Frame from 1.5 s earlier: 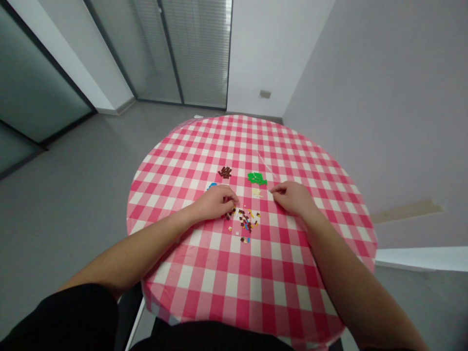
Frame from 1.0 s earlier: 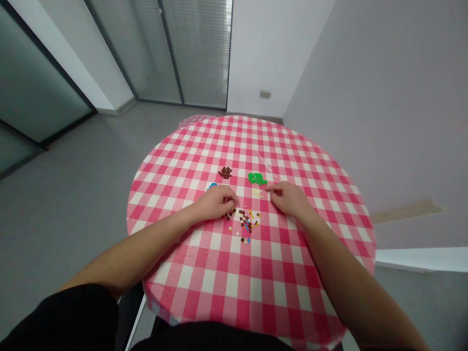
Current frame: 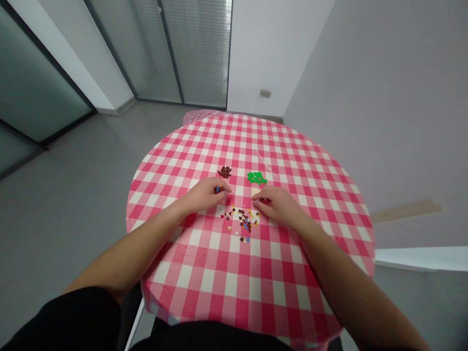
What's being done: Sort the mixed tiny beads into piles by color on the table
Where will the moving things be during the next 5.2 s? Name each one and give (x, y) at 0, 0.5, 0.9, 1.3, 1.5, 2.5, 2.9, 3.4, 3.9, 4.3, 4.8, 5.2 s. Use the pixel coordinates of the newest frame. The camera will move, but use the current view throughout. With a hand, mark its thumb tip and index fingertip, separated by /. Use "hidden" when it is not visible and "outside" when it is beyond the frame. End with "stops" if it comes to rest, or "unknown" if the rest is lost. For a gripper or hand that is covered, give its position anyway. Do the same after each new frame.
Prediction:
left hand: (225, 194)/(231, 194) (221, 205)/(225, 210) (217, 212)/(216, 217) (218, 216)/(222, 221) (220, 217)/(223, 222) (217, 208)/(225, 214) (219, 208)/(226, 214) (220, 208)/(227, 213) (223, 206)/(228, 211) (230, 209)/(233, 212) stops
right hand: (256, 201)/(251, 202) (255, 212)/(251, 216) (253, 218)/(249, 221) (249, 218)/(243, 223) (250, 218)/(243, 222) (247, 219)/(247, 223) (255, 203)/(253, 206) (268, 193)/(263, 186) (266, 192)/(261, 186) (261, 194)/(256, 191) (246, 206)/(242, 205) (252, 201)/(247, 200)

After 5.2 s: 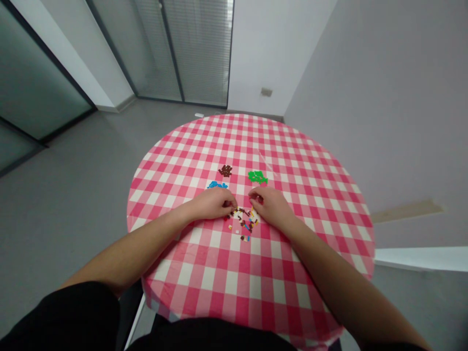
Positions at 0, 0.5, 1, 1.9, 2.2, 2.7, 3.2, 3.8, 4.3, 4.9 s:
small cream bead: hidden hidden (244, 204) (261, 195) (264, 194) hidden hidden hidden hidden hidden
left hand: (230, 208)/(236, 212) (230, 208)/(233, 213) (233, 203)/(234, 208) (236, 199)/(241, 200) (235, 200)/(240, 203) (237, 201)/(240, 206) (235, 201)/(239, 204) (231, 197)/(234, 203) stops
right hand: (253, 200)/(248, 199) (252, 199)/(249, 198) (245, 202)/(244, 203) (261, 196)/(260, 193) (268, 197)/(266, 195) (269, 197)/(268, 196) (265, 195)/(262, 192) (260, 205)/(255, 210) (261, 210)/(255, 216) (262, 207)/(259, 211)

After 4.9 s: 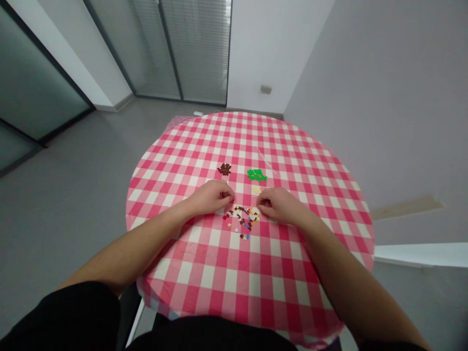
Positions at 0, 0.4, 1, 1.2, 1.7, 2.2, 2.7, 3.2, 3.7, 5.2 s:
pale yellow bead: (230, 225) (230, 225) (230, 225) (230, 225) (230, 225) (230, 225) (231, 224) (231, 214) (230, 213) (236, 196)
left hand: (229, 197)/(234, 203) (229, 198)/(234, 204) (229, 198)/(235, 203) (229, 198)/(235, 203) (231, 212)/(236, 214) (225, 222)/(232, 225) (227, 224)/(230, 230) (226, 215)/(229, 218) (225, 213)/(229, 216) (235, 196)/(236, 199)
right hand: (261, 205)/(258, 209) (264, 209)/(262, 210) (262, 206)/(260, 208) (259, 200)/(259, 201) (256, 197)/(256, 198) (243, 221)/(240, 224) (246, 217)/(243, 221) (238, 221)/(235, 221) (245, 208)/(241, 209) (261, 190)/(257, 186)

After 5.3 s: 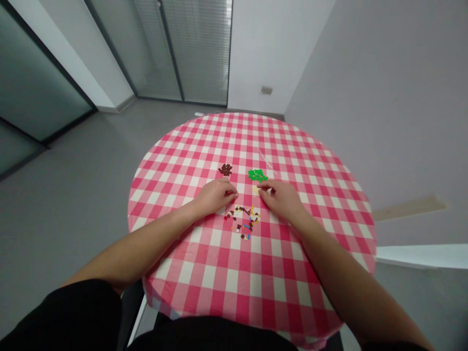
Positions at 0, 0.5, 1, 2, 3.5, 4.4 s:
left hand: (235, 194)/(236, 198) (230, 187)/(232, 189) (225, 186)/(229, 188) (227, 215)/(232, 217) stops
right hand: (260, 191)/(256, 187) (242, 203)/(237, 199) (247, 200)/(246, 199) (241, 212)/(239, 214) (253, 191)/(250, 194) (272, 193)/(266, 196)

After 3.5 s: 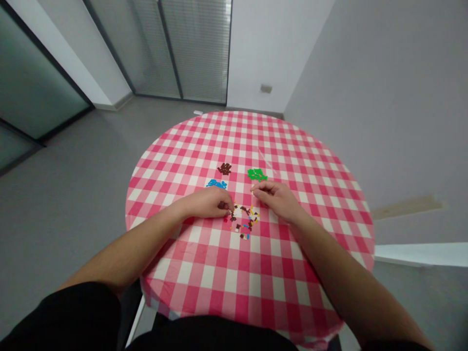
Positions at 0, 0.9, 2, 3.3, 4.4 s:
right hand: (253, 191)/(249, 193) (272, 193)/(266, 195) (239, 211)/(235, 212) (265, 196)/(265, 198) (241, 217)/(239, 220)

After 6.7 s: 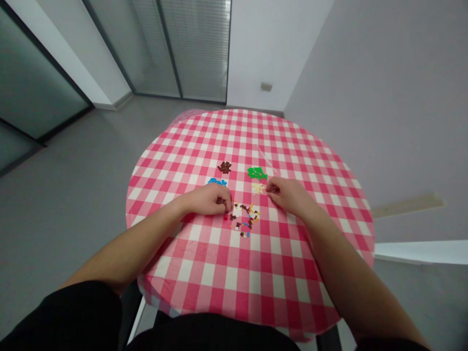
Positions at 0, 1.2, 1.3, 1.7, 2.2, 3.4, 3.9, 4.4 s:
left hand: (223, 209)/(229, 215) (224, 208)/(229, 214) (224, 209)/(229, 214) (224, 209)/(229, 215) (225, 208)/(230, 214) (231, 215)/(234, 221) (238, 194)/(239, 200) (241, 195)/(239, 201)
right hand: (273, 193)/(268, 192) (272, 192)/(270, 190) (272, 192)/(270, 190) (271, 192)/(270, 190) (270, 192)/(268, 190) (262, 191)/(266, 193) (249, 195)/(248, 198) (241, 199)/(241, 200)

